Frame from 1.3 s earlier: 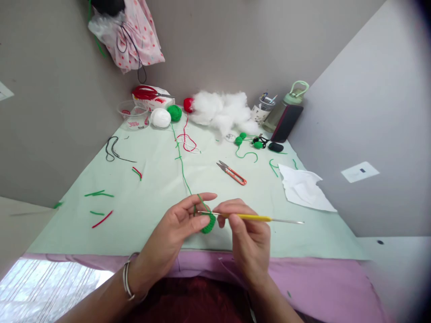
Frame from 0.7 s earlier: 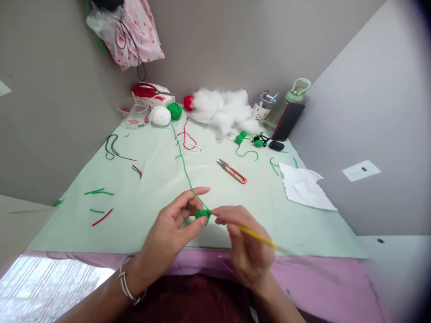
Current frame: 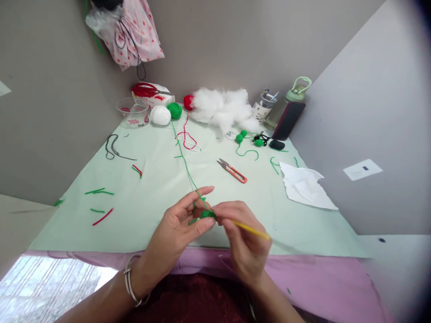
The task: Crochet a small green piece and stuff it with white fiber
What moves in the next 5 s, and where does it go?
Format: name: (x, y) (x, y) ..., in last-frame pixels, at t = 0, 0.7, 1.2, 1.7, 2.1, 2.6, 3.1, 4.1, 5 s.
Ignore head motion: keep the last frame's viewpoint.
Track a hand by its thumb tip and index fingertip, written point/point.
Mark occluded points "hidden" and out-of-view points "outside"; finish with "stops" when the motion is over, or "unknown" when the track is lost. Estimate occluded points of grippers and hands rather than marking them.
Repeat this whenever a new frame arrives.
yellow-handled crochet hook: (255, 231) (249, 204) (229, 261) (261, 212) (255, 206) (236, 274) (271, 239) (282, 264) (291, 239)
small green crochet piece: (207, 216) (207, 219) (205, 219) (204, 218) (209, 222) (204, 215) (207, 222) (202, 220) (224, 224)
left hand: (216, 216)/(213, 191) (208, 211)/(211, 196) (209, 210)/(210, 192) (207, 211)/(210, 191) (212, 216)/(212, 187) (209, 212)/(207, 187) (208, 211)/(210, 190) (206, 217)/(205, 194) (237, 221)/(229, 186)
right hand: (221, 218)/(212, 211) (237, 203)/(225, 207) (217, 230)/(205, 219) (239, 208)/(226, 209) (239, 204)/(226, 208) (218, 234)/(205, 224) (243, 222)/(229, 219) (238, 239)/(219, 235) (253, 225)/(239, 224)

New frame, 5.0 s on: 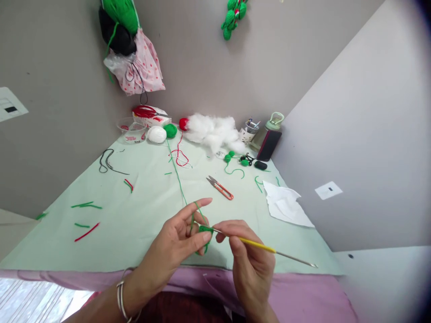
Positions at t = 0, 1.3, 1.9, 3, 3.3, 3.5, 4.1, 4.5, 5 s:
yellow-handled crochet hook: (259, 246) (253, 236) (245, 235) (211, 225) (210, 225) (212, 225) (212, 227) (196, 219) (179, 228)
small green crochet piece: (206, 235) (201, 236) (205, 233) (191, 239) (190, 240) (191, 241) (190, 240) (175, 242) (156, 258)
left hand: (217, 231)/(214, 201) (205, 234)/(208, 212) (208, 227)/(211, 204) (195, 238)/(202, 224) (195, 238)/(202, 226) (196, 238)/(202, 228) (199, 236)/(203, 230) (176, 227)/(187, 223) (164, 238)/(175, 236)
right hand: (231, 235)/(218, 233) (232, 231)/(217, 233) (224, 227)/(214, 226) (198, 225)/(190, 230) (198, 226)/(190, 231) (200, 225)/(191, 229) (198, 226)/(191, 229) (204, 226)/(200, 215) (168, 172)/(167, 170)

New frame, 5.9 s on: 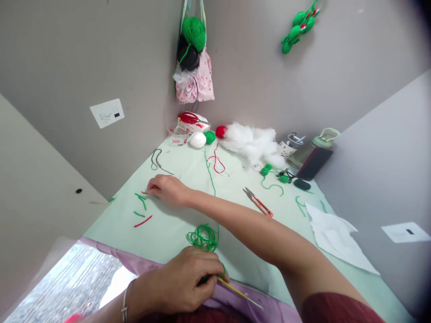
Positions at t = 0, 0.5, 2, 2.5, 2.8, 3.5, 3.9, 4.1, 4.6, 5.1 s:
yellow-handled crochet hook: (233, 288) (232, 284) (237, 265) (236, 254) (244, 222) (317, 266) (309, 258) (312, 255) (302, 243) (308, 249)
small green crochet piece: (214, 276) (208, 279) (210, 270) (207, 262) (215, 240) (260, 252) (254, 245) (256, 248) (250, 253) (258, 250)
red, white and green yarn scraps: (145, 192) (174, 216) (328, 204) stops
green yarn scraps: (141, 200) (172, 219) hidden hidden hidden hidden hidden hidden hidden hidden
left hand: (210, 281)/(225, 291) (217, 273)/(225, 286) (220, 249)/(220, 258) (215, 241)/(217, 248) (222, 215)/(225, 217) (272, 248)/(262, 221) (261, 240)/(254, 209) (261, 241)/(253, 207) (260, 244)/(255, 216) (260, 244)/(258, 222)
right hand: (148, 198)/(150, 199) (179, 215)/(183, 217) unknown

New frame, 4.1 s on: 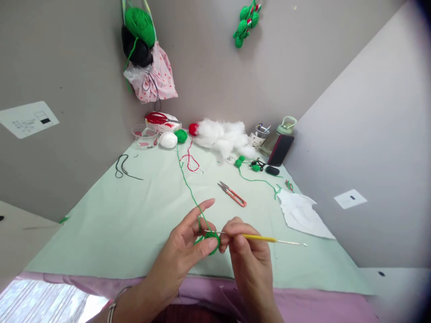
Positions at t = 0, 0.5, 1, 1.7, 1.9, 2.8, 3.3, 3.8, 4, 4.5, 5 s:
yellow-handled crochet hook: (257, 238) (253, 227) (257, 232) (250, 233) (253, 232) (261, 262) (265, 261) (251, 289) (268, 276) (267, 249) (261, 238)
small green crochet piece: (213, 241) (209, 248) (217, 243) (214, 243) (215, 244) (208, 233) (208, 234) (221, 245) (219, 250) (219, 240) (219, 248)
left hand: (216, 234)/(213, 201) (215, 237)/(218, 209) (217, 237)/(219, 214) (215, 238)/(214, 204) (215, 240)/(215, 207) (209, 231)/(215, 208) (206, 232)/(216, 212) (226, 241)/(221, 212) (225, 238)/(222, 210) (223, 241)/(221, 209) (222, 245)/(225, 217)
right hand: (237, 235)/(225, 233) (242, 226)/(231, 234) (240, 227)/(229, 232) (236, 229)/(224, 232) (239, 228)/(228, 234) (229, 244)/(217, 248) (230, 244)/(219, 248) (223, 250)/(220, 244) (235, 252)/(225, 243) (239, 241)/(229, 242) (244, 235)/(234, 237)

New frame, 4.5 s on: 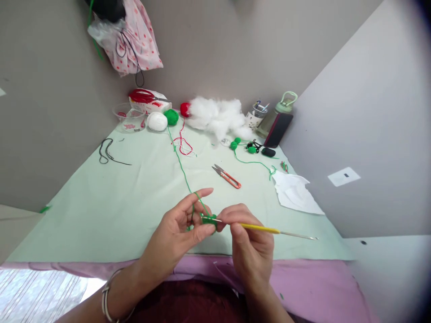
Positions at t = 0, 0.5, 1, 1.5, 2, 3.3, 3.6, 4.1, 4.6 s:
yellow-handled crochet hook: (260, 229) (255, 218) (256, 245) (252, 211) (262, 220) (264, 225) (254, 212) (258, 216) (251, 262)
small green crochet piece: (210, 223) (210, 230) (207, 224) (212, 224) (204, 218) (202, 221) (207, 223) (202, 218) (200, 218)
left hand: (215, 223)/(213, 191) (213, 227)/(217, 199) (209, 209)/(212, 193) (211, 218)/(211, 190) (207, 218)/(207, 190) (209, 212)/(212, 193) (207, 214)/(212, 196) (206, 217)/(211, 195) (203, 216)/(211, 197)
right hand: (231, 223)/(220, 224) (236, 216)/(226, 219) (225, 223)/(214, 216) (234, 209)/(223, 213) (237, 217)/(225, 220) (235, 218)/(225, 217) (234, 208)/(224, 211) (235, 214)/(222, 218) (218, 235)/(205, 232)

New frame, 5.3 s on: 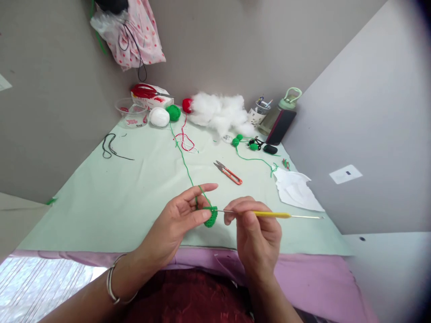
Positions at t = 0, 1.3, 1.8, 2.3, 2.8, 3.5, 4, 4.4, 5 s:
yellow-handled crochet hook: (269, 214) (257, 206) (260, 244) (228, 259) (255, 206) (229, 260) (252, 236) (252, 212) (261, 209)
left hand: (214, 210)/(216, 188) (214, 218)/(217, 193) (213, 209)/(216, 189) (217, 208)/(219, 190) (218, 217)/(221, 195) (217, 214)/(213, 188) (219, 214)/(215, 187) (214, 209)/(218, 192) (214, 218)/(217, 195)
right hand: (244, 209)/(233, 212) (245, 205)/(232, 211) (230, 222)/(219, 214) (217, 223)/(209, 216) (237, 203)/(227, 206) (217, 226)/(204, 219) (222, 218)/(213, 212) (233, 208)/(222, 208) (240, 209)/(228, 213)

